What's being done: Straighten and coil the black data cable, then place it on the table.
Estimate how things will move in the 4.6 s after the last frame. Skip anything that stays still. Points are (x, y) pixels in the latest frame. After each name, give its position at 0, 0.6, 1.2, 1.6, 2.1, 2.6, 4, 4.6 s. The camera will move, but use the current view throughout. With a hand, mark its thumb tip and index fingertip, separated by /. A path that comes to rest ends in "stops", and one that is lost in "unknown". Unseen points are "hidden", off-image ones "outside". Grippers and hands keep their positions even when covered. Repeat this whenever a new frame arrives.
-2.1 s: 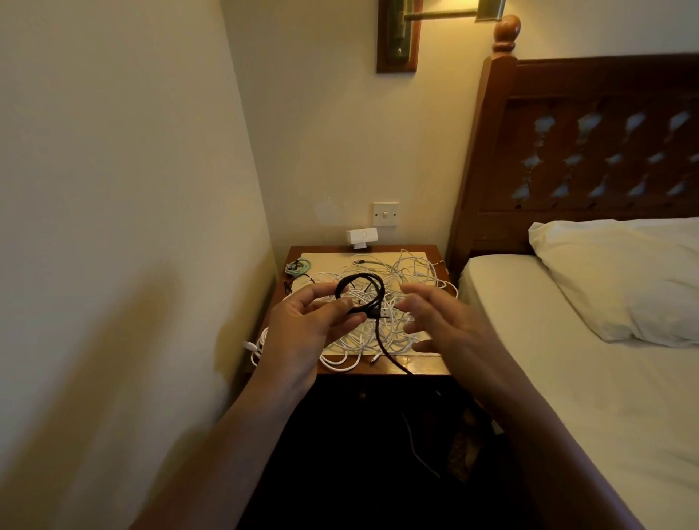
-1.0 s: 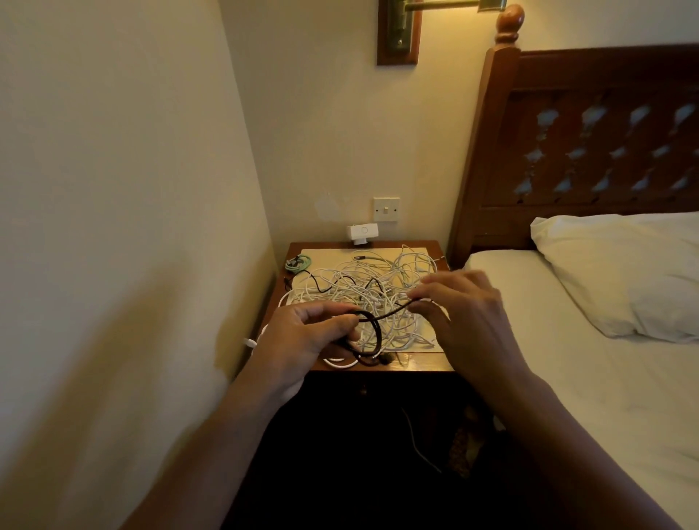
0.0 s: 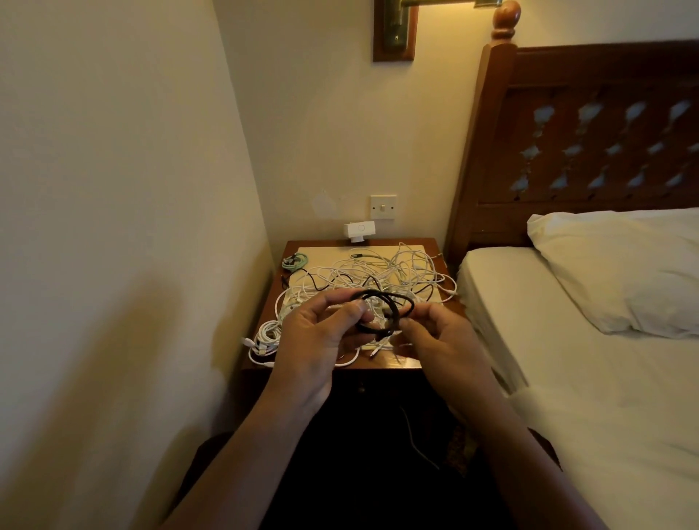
black data cable: (381, 311) (386, 317) (373, 334) (376, 334) (379, 337) (372, 339) (367, 355) (352, 360)
left hand: (362, 304)/(360, 291) (371, 314)/(368, 300) (373, 331)/(360, 317) (371, 335)/(360, 326) (369, 339)/(365, 324) (372, 351)/(364, 335) (362, 360)/(358, 346) (350, 348)/(354, 338)
right hand: (403, 318)/(395, 313) (400, 305)/(390, 293) (387, 328)/(374, 318) (381, 338)/(383, 313) (390, 337)/(387, 313) (378, 346)/(371, 314) (381, 360)/(376, 346) (368, 356)/(363, 348)

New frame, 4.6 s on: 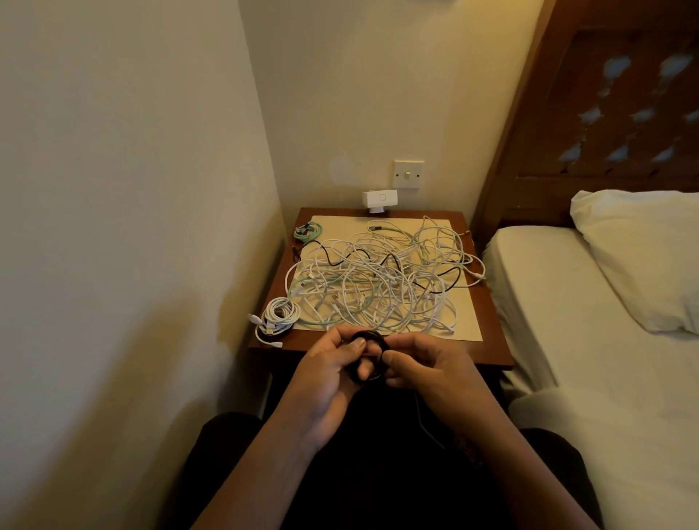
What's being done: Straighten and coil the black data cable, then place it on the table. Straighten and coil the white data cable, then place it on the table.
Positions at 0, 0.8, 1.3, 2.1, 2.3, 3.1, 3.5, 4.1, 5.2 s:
black data cable: (368, 356) (345, 273) (310, 229) stops
white data cable: hidden hidden hidden (350, 267) (364, 249) (416, 58) (403, 119) (480, 104) (537, 181)
left hand: (366, 344)/(371, 332) (329, 270)/(336, 257) (300, 225)/(306, 221) (326, 214)/(332, 209) (328, 214)/(334, 209) (420, 23)/(434, 31) outside (313, 158)/(305, 169) (377, 168)/(368, 197)
right hand: (386, 355)/(381, 345) (378, 276)/(373, 267) (395, 231)/(388, 226) (342, 261)/(365, 272) (355, 245)/(364, 252) outside (422, 140)/(404, 164) (577, 98)/(570, 93) (520, 116)/(494, 149)

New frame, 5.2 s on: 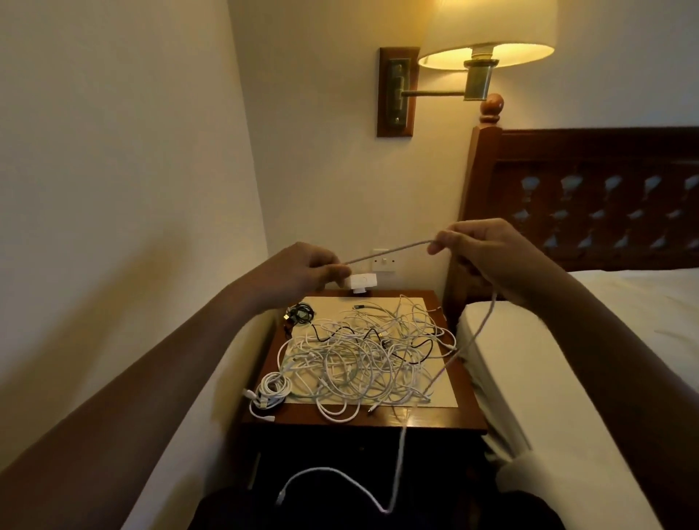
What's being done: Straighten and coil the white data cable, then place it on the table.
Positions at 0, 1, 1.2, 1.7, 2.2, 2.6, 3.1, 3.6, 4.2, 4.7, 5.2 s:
white data cable: (459, 273) (442, 425) (348, 429) (368, 394) (354, 351) (361, 339) (365, 344) (323, 314) (359, 326) (344, 324) (353, 364)
left hand: (353, 266)/(348, 285) (313, 324)/(305, 353) (362, 343)/(355, 373) (339, 318)/(350, 333) (344, 341)/(360, 358) (338, 304)/(355, 314) (353, 331)/(353, 351) (291, 290)/(292, 314) (339, 307)/(343, 330) (324, 286)/(344, 291) (350, 346)/(369, 371)
right hand: (442, 234)/(430, 253) (455, 410)/(451, 401) (368, 384)/(363, 363) (366, 371)/(355, 384) (362, 336)/(357, 341) (381, 356)/(375, 376) (375, 332)/(376, 332) (420, 370)/(413, 384) (433, 448)/(428, 419) (366, 384)/(357, 405) (373, 332)/(373, 337)

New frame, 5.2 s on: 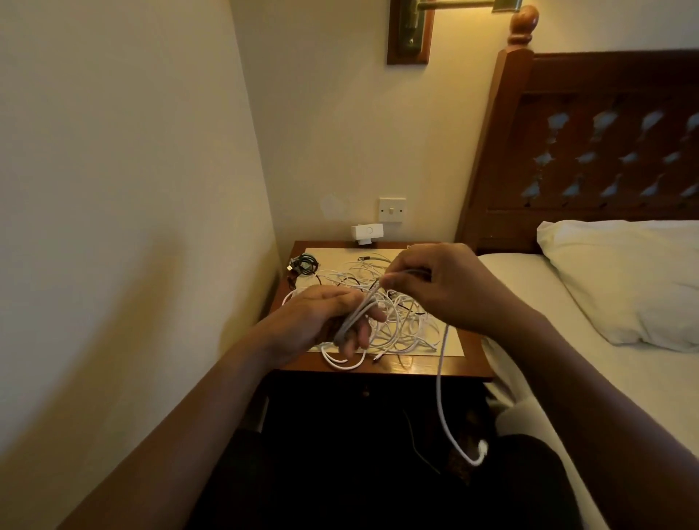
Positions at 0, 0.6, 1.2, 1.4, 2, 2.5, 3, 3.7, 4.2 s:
white data cable: (360, 311) (356, 291) (325, 288) (338, 306) (351, 313) (351, 316) (352, 312) (379, 315) (368, 315)
left hand: (357, 292)/(377, 319) (367, 256)/(372, 264) (309, 284)/(304, 303) (328, 310)/(320, 336) (352, 283)/(344, 309) (350, 280)/(348, 307) (342, 288)/(351, 305) (369, 300)/(380, 307) (362, 297)/(369, 299)
right hand: (383, 278)/(383, 283) (346, 333)/(344, 346) (423, 302)/(411, 313) (438, 254)/(422, 259) (388, 309)/(384, 277) (363, 309)/(357, 316) (397, 308)/(386, 311) (400, 303)/(388, 305) (378, 322)/(370, 319)

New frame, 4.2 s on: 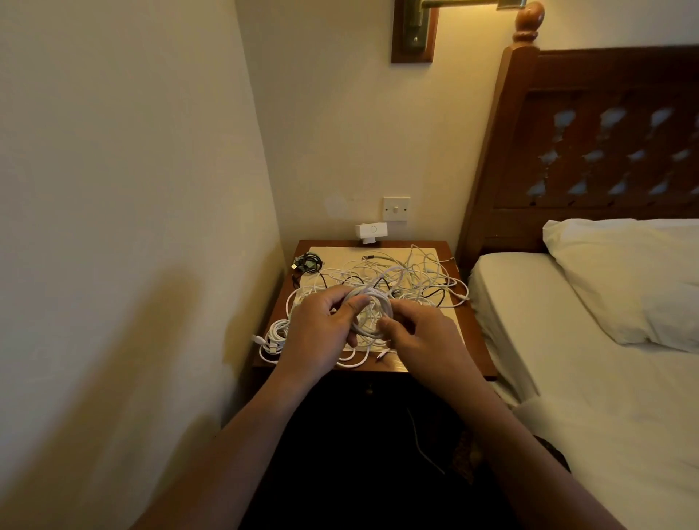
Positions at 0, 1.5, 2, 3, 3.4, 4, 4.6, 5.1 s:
white data cable: (370, 313) (382, 306) (383, 312) (367, 365) (373, 372) (377, 371) (375, 363) (380, 360)
left hand: (365, 294)/(371, 297) (362, 305)/(378, 306) (361, 309)/(380, 311) (370, 341)/(371, 334) (375, 338)/(385, 345) (377, 346)/(382, 345) (364, 352)/(377, 337) (371, 348)/(374, 337)
right hand: (381, 319)/(373, 317) (393, 345)/(372, 330) (405, 330)/(392, 331) (385, 354)/(377, 338) (384, 357)/(378, 337) (398, 342)/(393, 338) (393, 352)/(391, 342) (392, 350)/(393, 332)

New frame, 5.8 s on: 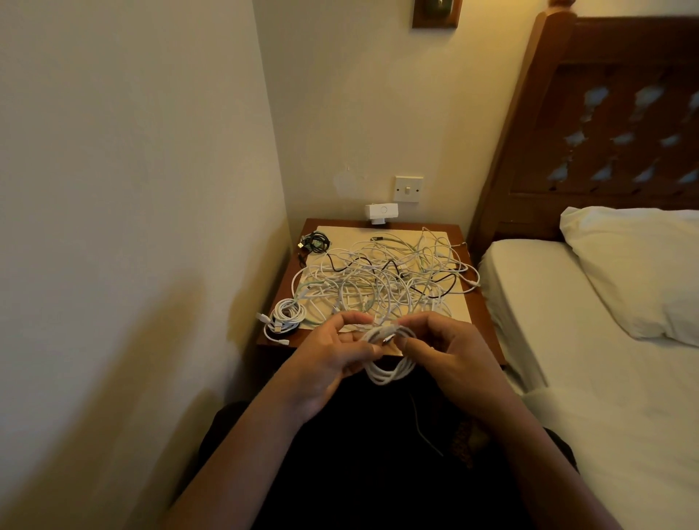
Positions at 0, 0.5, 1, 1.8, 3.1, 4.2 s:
white data cable: (389, 353) (378, 350) (391, 344) (383, 344) (340, 227) (346, 228)
left hand: (386, 358)/(377, 323) (367, 344)/(372, 347) (378, 353)/(382, 344) (366, 341)/(376, 334) (336, 220)/(336, 219) (374, 168)/(377, 159)
right hand: (400, 339)/(393, 328) (387, 354)/(382, 339) (403, 338)/(404, 323) (405, 341)/(399, 330) (430, 238)/(425, 231) (452, 94)/(446, 98)

